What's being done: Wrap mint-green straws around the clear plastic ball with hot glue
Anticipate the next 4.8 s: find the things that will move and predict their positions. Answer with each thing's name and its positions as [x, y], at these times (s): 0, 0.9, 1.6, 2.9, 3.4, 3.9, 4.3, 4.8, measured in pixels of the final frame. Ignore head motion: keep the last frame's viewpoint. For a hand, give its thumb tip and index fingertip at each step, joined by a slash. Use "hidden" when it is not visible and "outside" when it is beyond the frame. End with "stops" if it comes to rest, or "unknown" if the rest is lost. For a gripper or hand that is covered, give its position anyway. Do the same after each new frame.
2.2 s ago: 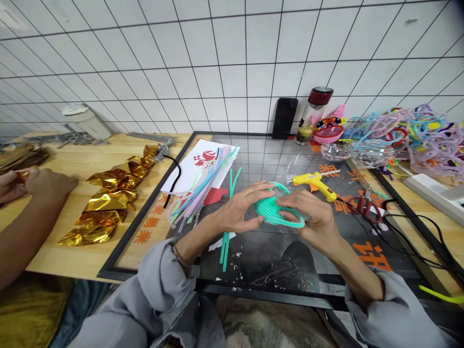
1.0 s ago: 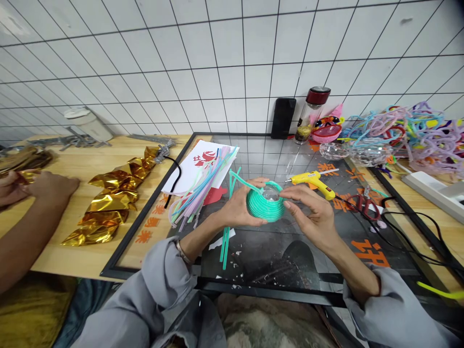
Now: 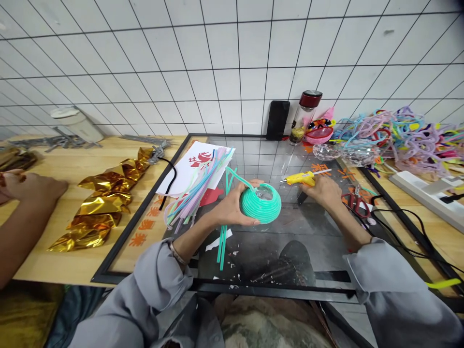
yellow hot glue gun: [304, 179] [294, 174] stops
right hand: [302, 185]/[310, 184] [297, 184]/[304, 176] stops

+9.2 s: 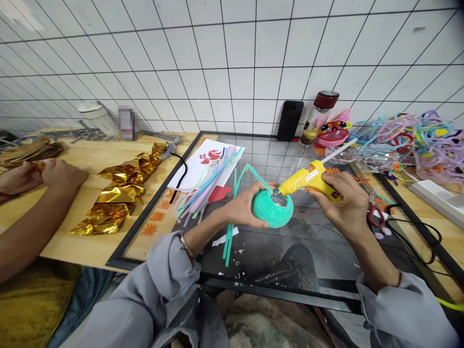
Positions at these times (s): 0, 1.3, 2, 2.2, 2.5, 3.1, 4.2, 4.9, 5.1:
right hand: [308, 190]/[315, 181] [309, 189]/[315, 181] [308, 191]/[314, 189] [309, 188]/[315, 185] [281, 182]/[277, 173] [295, 199]/[290, 201] [289, 195]/[280, 196] [288, 195]/[278, 194] [287, 196]/[278, 193]

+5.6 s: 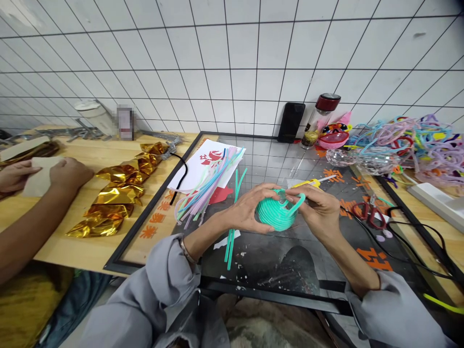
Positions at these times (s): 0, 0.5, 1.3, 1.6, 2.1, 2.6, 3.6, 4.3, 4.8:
right hand: [291, 197]/[282, 193] [293, 197]/[282, 197] [291, 201]/[282, 200] [289, 202]/[282, 200] [286, 202]/[290, 207] [295, 193]/[297, 189] [290, 203]/[285, 193] [279, 214]/[283, 193] [289, 210]/[283, 214]

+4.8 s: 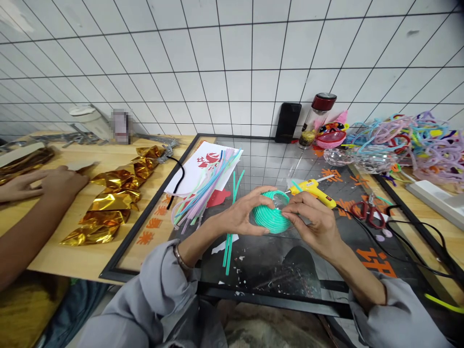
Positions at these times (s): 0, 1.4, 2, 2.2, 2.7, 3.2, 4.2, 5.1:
left hand: [271, 236]/[275, 211] [270, 237]/[275, 211] [268, 234]/[274, 213] [268, 235]/[274, 213] [270, 236]/[274, 211] [271, 236]/[275, 211] [271, 236]/[273, 203] [270, 236]/[274, 197]
right hand: [287, 212]/[281, 216] [273, 212]/[274, 193] [270, 211]/[271, 199] [269, 211]/[271, 198] [281, 212]/[279, 200] [289, 211]/[281, 214] [289, 211]/[276, 212] [289, 211]/[275, 211]

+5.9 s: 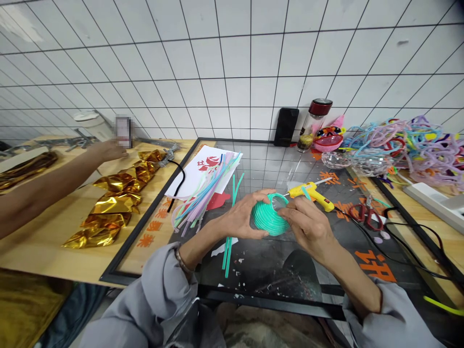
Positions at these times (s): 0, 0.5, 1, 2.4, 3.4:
left hand: [268, 238]/[271, 206] [265, 235]/[272, 205] [269, 207]/[269, 202] [264, 208]/[266, 203] [276, 229]/[272, 201]
right hand: [287, 214]/[276, 215] [283, 216]/[275, 215] [277, 218]/[271, 216] [291, 205]/[278, 209] [281, 216]/[276, 213]

